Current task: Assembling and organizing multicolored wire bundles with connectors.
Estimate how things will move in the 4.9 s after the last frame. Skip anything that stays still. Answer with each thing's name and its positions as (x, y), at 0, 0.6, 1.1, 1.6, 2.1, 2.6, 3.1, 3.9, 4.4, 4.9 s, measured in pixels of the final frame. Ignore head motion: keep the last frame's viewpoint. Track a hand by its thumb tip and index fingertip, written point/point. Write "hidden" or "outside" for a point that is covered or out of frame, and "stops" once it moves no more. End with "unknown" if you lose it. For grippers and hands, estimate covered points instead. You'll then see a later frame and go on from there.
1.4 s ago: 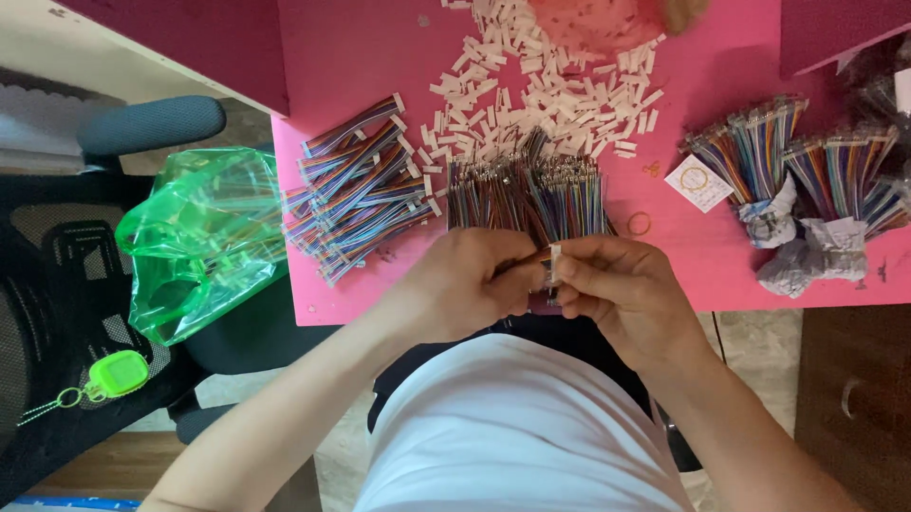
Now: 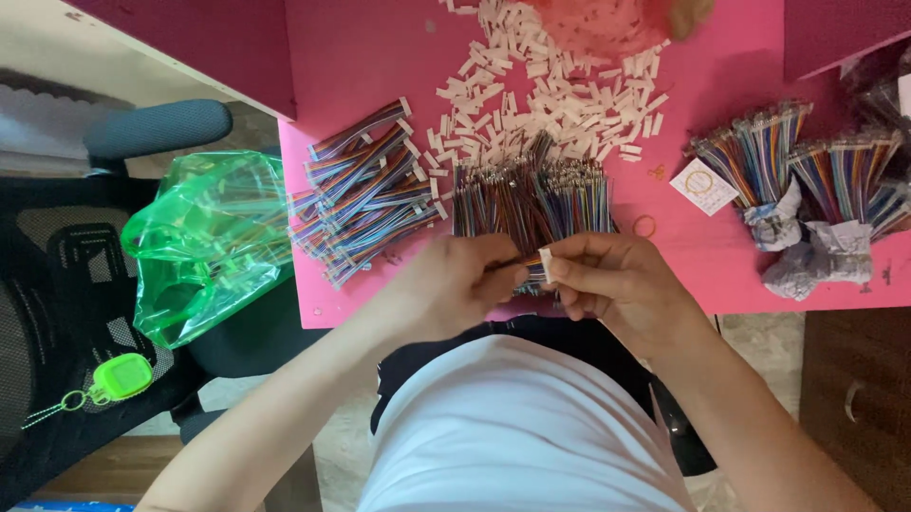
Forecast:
rainbow ribbon cable with white connector: (520, 269) (507, 259) (382, 235) (399, 225) (377, 187) stops
handful of white connectors: hidden hidden hidden (564, 136) (587, 58) (665, 119) (598, 239) (618, 210) (608, 216) (605, 222)
rainbow ribbon cable: hidden hidden hidden hidden (594, 206) (561, 131) (536, 116) (527, 241) (519, 256) (514, 260)
left hand: (521, 277)/(508, 278) (514, 273)/(498, 268) (399, 218)/(394, 217) (404, 234)/(391, 214) (616, 284)/(607, 255) (534, 144)/(544, 125) (549, 206)/(567, 200) (577, 200)/(578, 214) (569, 216)/(573, 223) (561, 217)/(569, 219)
right hand: (557, 262)/(548, 258) (545, 257)/(536, 254) (566, 158)/(565, 130) (537, 157)/(536, 120) outside/(556, 16) (683, 62)/(658, 67) (565, 210)/(556, 228) (609, 158)/(573, 193) (594, 156)/(582, 199) (579, 171)/(558, 188)

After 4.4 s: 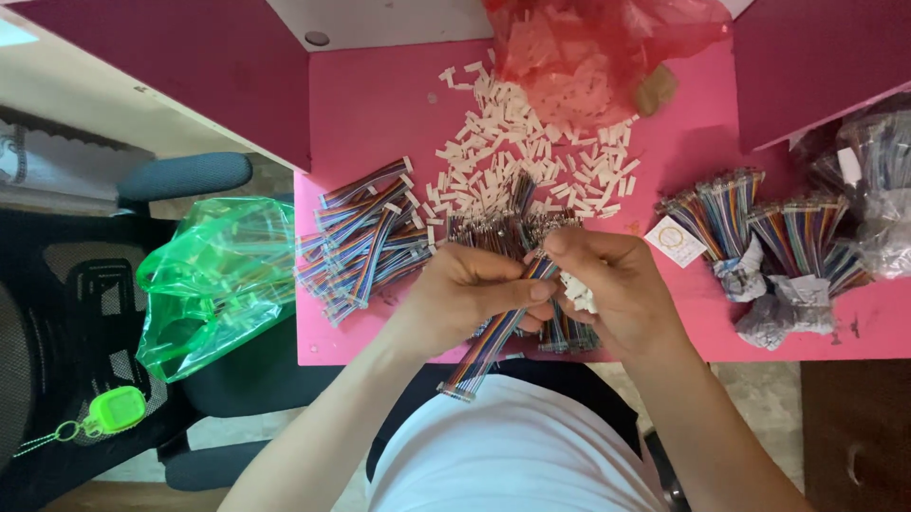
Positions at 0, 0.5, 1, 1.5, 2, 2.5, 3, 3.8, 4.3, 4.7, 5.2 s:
handful of white connectors: (578, 292) (575, 297) (575, 297) (567, 303) (562, 291) (567, 313) (582, 296) (570, 314) (585, 319) (599, 325) (601, 329)
rainbow ribbon cable: (498, 324) (494, 328) (494, 328) (491, 335) (476, 320) (473, 339) (453, 300) (479, 336) (471, 333) (462, 337) (461, 337)
left hand: (542, 291)/(547, 297) (536, 292)/(543, 292) (532, 292)/(543, 294) (533, 296)/(539, 306) (513, 272)/(527, 281) (523, 306)/(533, 316) (472, 243)/(489, 250) (520, 301)/(532, 310) (522, 313)/(529, 321) (516, 322)/(521, 334) (520, 323)/(520, 336)
right hand: (564, 239)/(555, 275) (551, 251)/(534, 264) (568, 239)/(548, 270) (544, 257)/(527, 268) (573, 248)/(526, 243) (549, 273)/(530, 283) (576, 243)/(559, 269) (554, 279)/(540, 266) (555, 301)/(533, 292) (564, 307)/(547, 294) (567, 308)/(548, 296)

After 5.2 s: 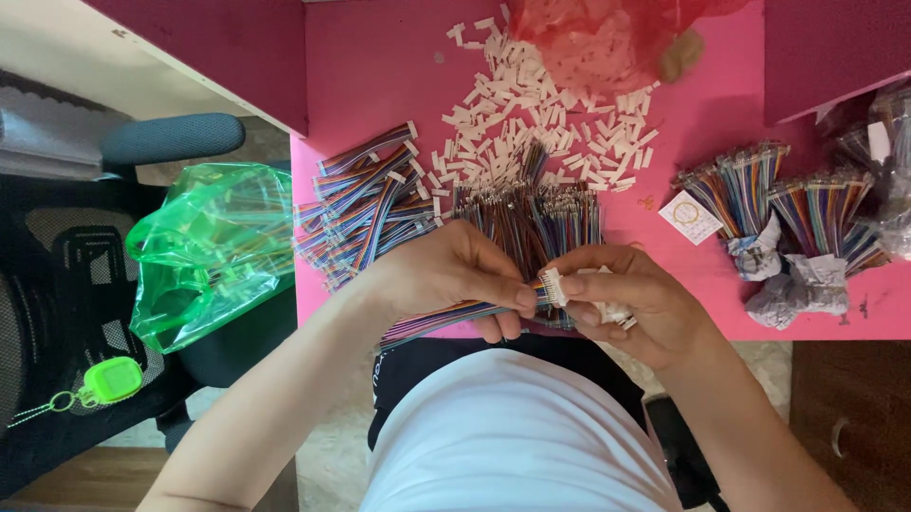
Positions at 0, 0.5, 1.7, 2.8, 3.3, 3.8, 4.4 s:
handful of white connectors: (612, 307) (607, 273) (584, 275) (652, 254) (637, 287) (638, 313) (636, 309)
rainbow ribbon cable: (464, 313) (463, 310) (479, 292) (384, 227) stops
rainbow ribbon cable: hidden hidden hidden hidden hidden (588, 263) (557, 218)
left hand: (528, 301)/(527, 314) (532, 295)/(526, 307) (519, 277)/(521, 297) (523, 288)/(522, 257) (559, 319)/(566, 304) (567, 310)/(565, 303) (577, 293)/(589, 272)
right hand: (577, 284)/(557, 271) (564, 284)/(552, 270) (548, 274)/(542, 268) (652, 193)/(623, 219) (618, 238)/(598, 259) (612, 276)/(607, 300) (596, 287)/(595, 301)

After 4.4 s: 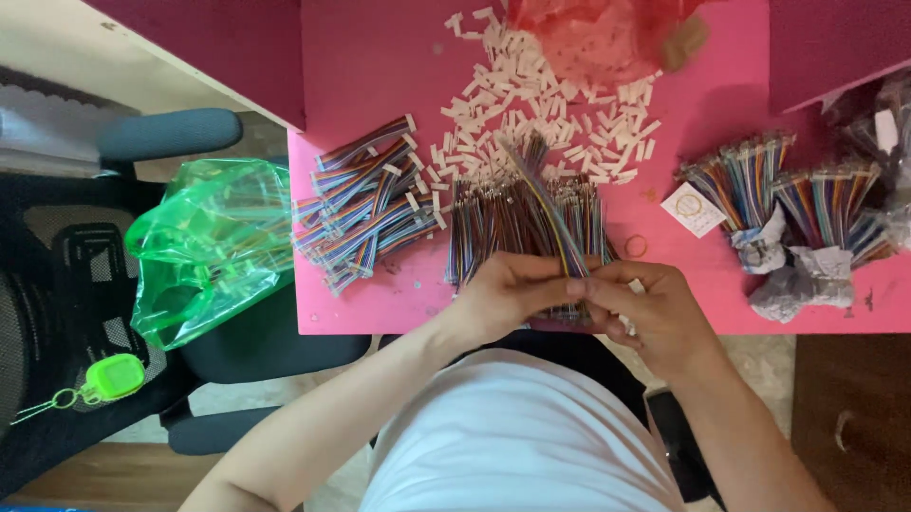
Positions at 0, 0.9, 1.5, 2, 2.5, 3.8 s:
handful of white connectors: (631, 306) (603, 305) (613, 288) (610, 296) (599, 314) (605, 284)
rainbow ribbon cable: (551, 216) (518, 228) (542, 205) (541, 208) (516, 246) (509, 307)
left hand: (571, 291)/(584, 270) (512, 194)/(535, 200) (546, 260)/(558, 257) (549, 261)/(566, 259) (497, 170)/(526, 174) (557, 253)/(576, 263)
right hand: (591, 284)/(590, 298) (555, 308)/(553, 316) (562, 289)/(563, 298) (561, 295)/(565, 307) (553, 322)/(555, 336) (587, 224)/(572, 242)

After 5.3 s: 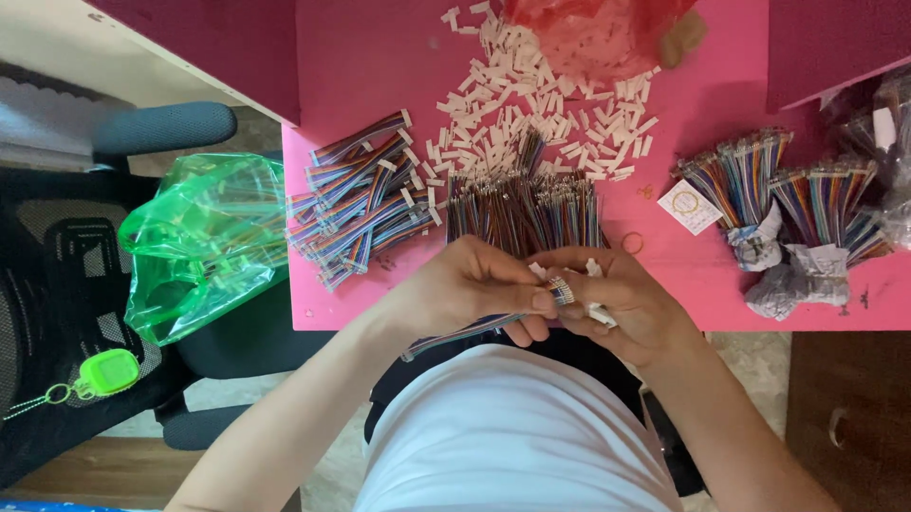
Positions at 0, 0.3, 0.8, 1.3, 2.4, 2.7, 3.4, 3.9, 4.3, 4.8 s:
handful of white connectors: (596, 299) (612, 308) (614, 307) (613, 301) (593, 281) (588, 281) (586, 286) (645, 254) (624, 290) (617, 305)
rainbow ribbon cable: (481, 323) (470, 324) (467, 319) (463, 316) (462, 303) (468, 309) (511, 263) (363, 221) (363, 221) hidden
rainbow ribbon cable: hidden hidden hidden hidden hidden hidden hidden hidden (571, 245) (546, 206)
left hand: (542, 299)/(550, 314) (532, 303)/(536, 323) (534, 303)/(535, 323) (533, 297)/(529, 311) (519, 285)/(515, 306) (521, 287)/(506, 307) (515, 274)/(501, 285) (481, 238)/(480, 211) (539, 276)/(569, 263) (562, 286)/(586, 262)
right hand: (562, 280)/(538, 263) (575, 290)/(556, 281) (577, 286)/(561, 277) (571, 282)/(554, 273) (549, 275)/(543, 273) (538, 287)/(536, 275) (550, 255)/(542, 254) (648, 189)/(624, 222) (607, 242)/(590, 259) (572, 281)/(575, 305)

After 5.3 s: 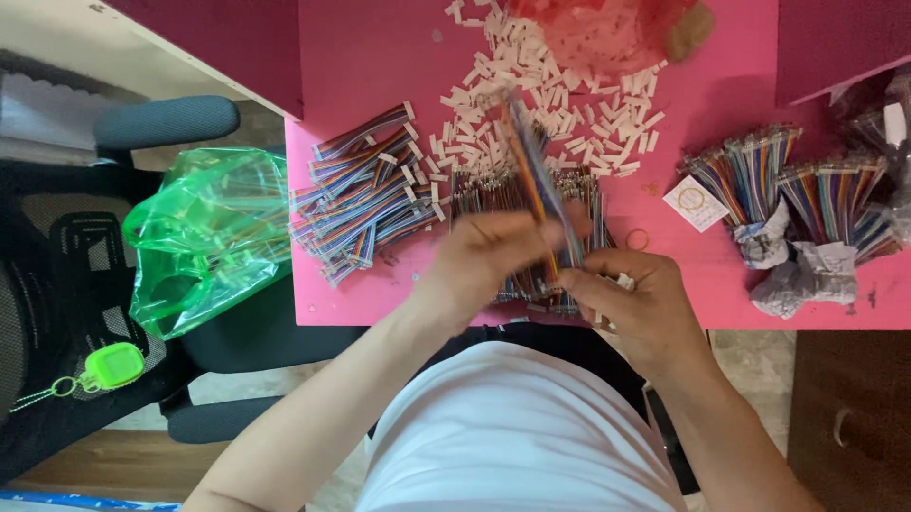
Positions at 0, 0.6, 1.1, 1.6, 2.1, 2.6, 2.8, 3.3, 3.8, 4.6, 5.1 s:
handful of white connectors: (615, 296) (597, 306) (597, 296) (587, 328) (642, 285) (630, 266) (630, 269) (630, 273) (626, 273) (598, 282) (605, 276)
rainbow ribbon cable: (538, 192) (526, 215) (538, 202) (504, 243) (526, 308) (525, 309) (524, 311) (519, 308) (521, 306) (492, 308) (481, 314)
left hand: (554, 236)/(575, 232) (528, 219)/(552, 219) (554, 266)/(570, 264) (474, 168)/(507, 174) (560, 268)/(578, 270) (564, 263)/(582, 265) (561, 261)/(573, 269) (555, 263)/(573, 264) (558, 246)/(579, 263) (544, 275)/(556, 282) (542, 290)/(547, 302)
right hand: (564, 282)/(565, 295) (547, 305)/(552, 321) (550, 296)/(556, 314) (540, 325)/(538, 339) (604, 220)/(613, 280) (589, 207)/(590, 251) (591, 203)/(593, 243) (590, 205)/(594, 253) (573, 218)/(552, 218) (574, 241)/(548, 220) (577, 290)/(534, 227)

